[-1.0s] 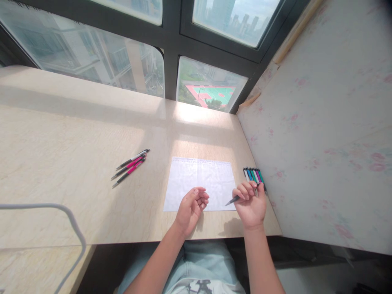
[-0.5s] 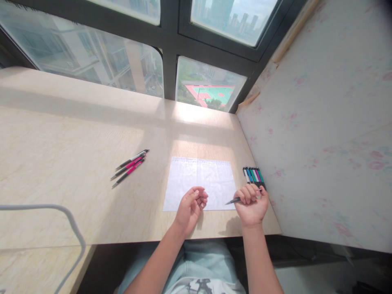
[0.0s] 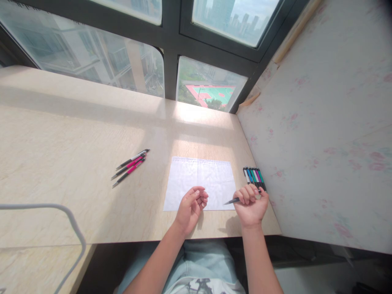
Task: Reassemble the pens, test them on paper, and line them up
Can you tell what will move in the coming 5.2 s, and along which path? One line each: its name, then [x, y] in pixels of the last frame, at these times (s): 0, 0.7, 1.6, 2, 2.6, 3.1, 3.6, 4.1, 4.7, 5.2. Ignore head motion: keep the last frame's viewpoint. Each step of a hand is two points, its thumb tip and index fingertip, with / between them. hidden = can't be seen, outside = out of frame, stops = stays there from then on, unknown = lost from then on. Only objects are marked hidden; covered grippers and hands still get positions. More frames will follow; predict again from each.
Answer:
pink pen with black grip: [243, 197] [243, 197] [238, 197] [234, 202] [184, 168] [182, 167] [184, 168] [182, 167] [183, 168] [191, 166]
left hand: [200, 193]/[203, 190] [200, 193]/[203, 190] [180, 195]/[180, 183] [182, 197]/[181, 182] stops
right hand: [260, 188]/[259, 196] [263, 188]/[259, 195] [226, 189]/[225, 195] [221, 191]/[220, 192] [177, 164]/[178, 170] [177, 165]/[178, 171] [178, 165]/[177, 170] [177, 165]/[177, 171] [177, 165]/[178, 172] [184, 162]/[184, 169]

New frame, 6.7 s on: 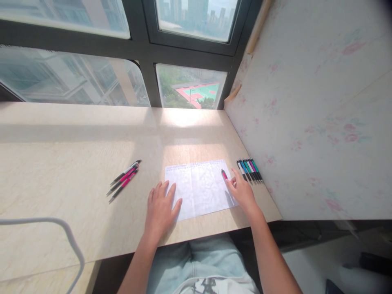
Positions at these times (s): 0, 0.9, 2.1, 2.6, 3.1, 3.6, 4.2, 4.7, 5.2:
pink pen with black grip: [227, 181] [238, 174] stops
pink pen (barrel with clicker): [124, 185] [124, 185] [124, 185] [128, 177] [159, 182] [193, 189] [195, 196] [197, 199] [197, 200]
left hand: [178, 199]/[176, 186] [178, 199]/[176, 186] [179, 201]/[176, 188] [135, 189]/[131, 179] [162, 187]/[160, 182] [194, 192]/[189, 189] [193, 196]/[194, 193] [194, 198]/[195, 198] [195, 198]/[195, 198]
right hand: [228, 182]/[230, 171] [240, 178]/[239, 179] [209, 194]/[205, 193] [211, 194]/[207, 193] [212, 194]/[207, 192] [220, 190]/[215, 190] [208, 190]/[209, 204] [206, 196]/[213, 209] [205, 201]/[209, 211]

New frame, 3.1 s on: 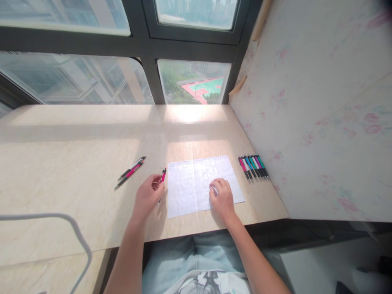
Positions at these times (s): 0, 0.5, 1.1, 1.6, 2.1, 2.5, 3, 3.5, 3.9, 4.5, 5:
pink pen (barrel with clicker): [162, 178] [195, 185] [196, 192] [198, 195] [199, 196] [195, 193] stops
left hand: [165, 183]/[163, 177] [195, 188]/[191, 185] [195, 192]/[195, 188] [196, 193]/[196, 194] [197, 194]/[197, 194] [193, 192]/[193, 189] stops
right hand: [215, 190]/[210, 188] [222, 187]/[217, 186] [210, 186]/[211, 200] [207, 192]/[214, 205] [206, 197]/[210, 207] [207, 193]/[206, 189] [209, 188]/[210, 191] [209, 188]/[208, 193] [212, 187]/[211, 195] [210, 190]/[210, 192] [211, 190]/[212, 189]

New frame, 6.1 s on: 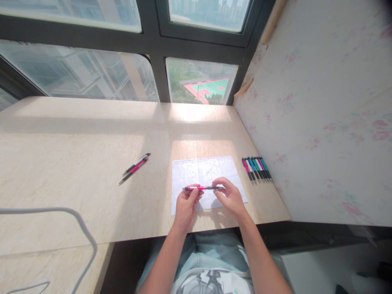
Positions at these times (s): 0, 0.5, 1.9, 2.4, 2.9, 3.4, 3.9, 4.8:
pink pen (barrel with clicker): [198, 188] [198, 188] [197, 188] [197, 188] [196, 188] [196, 189] [194, 188] [186, 187]
black pen grip section: hidden hidden hidden hidden hidden hidden [215, 187] [223, 181]
left hand: [197, 188]/[198, 186] [197, 188]/[198, 185] [197, 189]/[198, 186] [197, 189]/[197, 185] [197, 189]/[198, 186] [197, 189]/[198, 186] [196, 189]/[197, 185] [186, 188]/[187, 185]
right hand: [214, 191]/[213, 184] [212, 190]/[212, 182] [213, 189]/[212, 189] [214, 189]/[214, 187] [214, 190]/[212, 185] [214, 190]/[212, 191] [217, 187]/[215, 188] [225, 183]/[224, 179]

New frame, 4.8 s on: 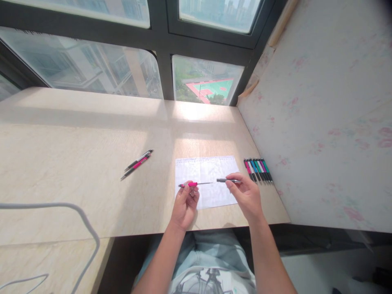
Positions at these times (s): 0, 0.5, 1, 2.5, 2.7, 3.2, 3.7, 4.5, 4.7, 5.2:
black pen grip section: [227, 180] [227, 175] [220, 170] stops
thin pen ink refill: [205, 183] [207, 184] [208, 183] [209, 185] [209, 188] [210, 186] [209, 184] [212, 188] [217, 187] [213, 173]
right hand: [228, 182]/[227, 179] [228, 177]/[226, 176] [222, 173]/[222, 171] [215, 188]/[213, 191] [215, 188]/[212, 191] [219, 187]/[216, 190] [222, 177]/[220, 178] [220, 191]/[216, 193] [226, 192]/[222, 192] [218, 177]/[216, 177]

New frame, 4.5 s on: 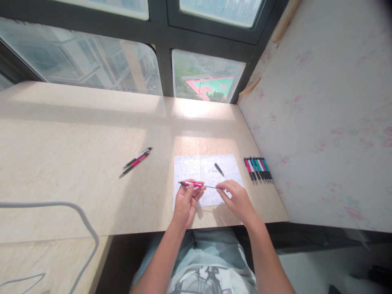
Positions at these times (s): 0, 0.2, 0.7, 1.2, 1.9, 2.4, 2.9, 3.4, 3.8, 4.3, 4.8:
pink pen (barrel with clicker): [191, 185] [185, 184] [189, 185] [190, 185] [191, 186] [189, 185] [190, 186] [194, 186] [194, 187] [197, 185] [199, 171]
thin pen ink refill: [213, 188] [217, 186] [213, 171] [208, 169] stops
small dark pen part: hidden hidden hidden hidden [203, 190] [204, 170] stops
left hand: [193, 184]/[192, 183] [187, 184]/[187, 181] [190, 185]/[191, 183] [194, 185]/[195, 183] [193, 186]/[195, 185] [192, 185]/[194, 185] [192, 187]/[194, 185] [197, 188]/[188, 175] [196, 187]/[189, 178] [198, 191]/[191, 174] [194, 191]/[189, 178]
right hand: [220, 190]/[215, 192] [226, 191]/[222, 191] [217, 176]/[216, 176] [213, 186]/[208, 184] [210, 185]/[206, 182] [209, 173]/[202, 170] [212, 184]/[208, 181] [205, 192]/[203, 188] [203, 193]/[201, 192] [202, 195]/[202, 196] [203, 179]/[205, 182]

